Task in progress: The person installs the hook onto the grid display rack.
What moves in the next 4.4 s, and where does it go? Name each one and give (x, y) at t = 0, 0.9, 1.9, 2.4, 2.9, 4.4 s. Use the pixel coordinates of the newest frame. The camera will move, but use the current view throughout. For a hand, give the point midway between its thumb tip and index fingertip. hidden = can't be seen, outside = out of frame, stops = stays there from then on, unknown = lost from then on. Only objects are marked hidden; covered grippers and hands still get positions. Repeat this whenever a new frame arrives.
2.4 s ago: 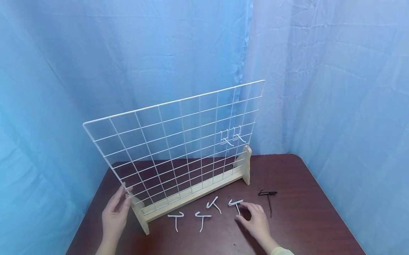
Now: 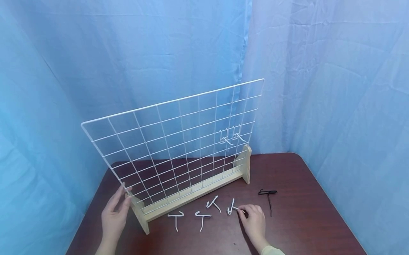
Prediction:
white metal display hook: (233, 207) (234, 204) (236, 198) (235, 191) (228, 183) (216, 156)
right hand: (242, 208) (242, 203) (244, 197) (244, 191) (238, 184) (227, 160)

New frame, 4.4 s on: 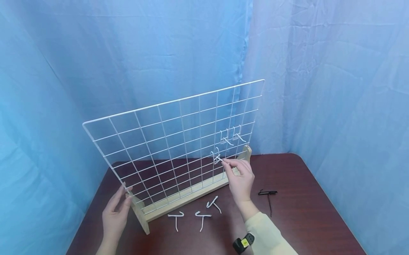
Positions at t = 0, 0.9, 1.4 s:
white metal display hook: (217, 157) (212, 144) (211, 142)
right hand: (228, 160) (221, 148) (219, 145)

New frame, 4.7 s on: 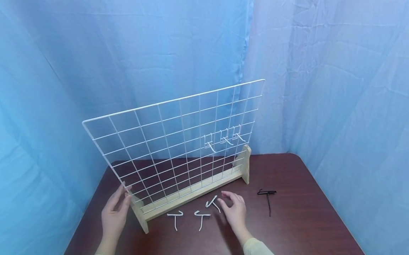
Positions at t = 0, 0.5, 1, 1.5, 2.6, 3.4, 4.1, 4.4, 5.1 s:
right hand: (224, 194) (223, 199) (221, 202) (220, 203) (219, 205) (220, 205) (223, 203) (222, 203) (224, 198)

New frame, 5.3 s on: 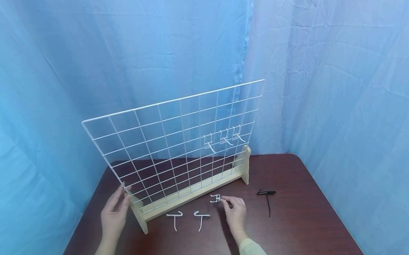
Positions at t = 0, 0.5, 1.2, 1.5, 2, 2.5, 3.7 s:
white metal display hook: (217, 198) (218, 192) (212, 180) (208, 174) (202, 167) (198, 160) (196, 146)
right hand: (225, 197) (227, 192) (222, 181) (218, 175) (212, 169) (208, 162) (204, 147)

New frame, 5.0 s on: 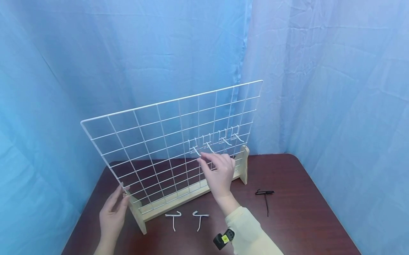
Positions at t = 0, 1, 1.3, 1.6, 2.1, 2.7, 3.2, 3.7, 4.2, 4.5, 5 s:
white metal display hook: (200, 217) (200, 217) (200, 217) (200, 217) (200, 217) (200, 217) (200, 217) (200, 217) (201, 213) (205, 213) (210, 210)
right hand: (203, 156) (207, 172) (207, 179) (209, 184) (208, 196) (208, 207) (209, 211) (209, 212) (210, 211) (213, 210) (218, 208)

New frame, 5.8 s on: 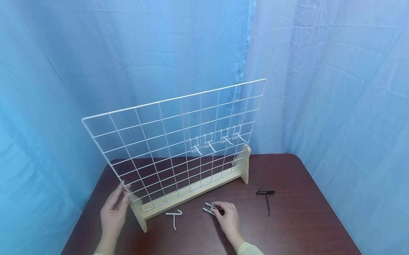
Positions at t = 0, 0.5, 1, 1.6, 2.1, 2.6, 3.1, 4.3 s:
white metal display hook: (210, 209) (210, 209) (210, 209) (212, 203) (219, 192) (224, 182) (230, 170) (236, 155)
right hand: (216, 204) (215, 203) (215, 202) (219, 197) (227, 188) (233, 179) (238, 171) (244, 154)

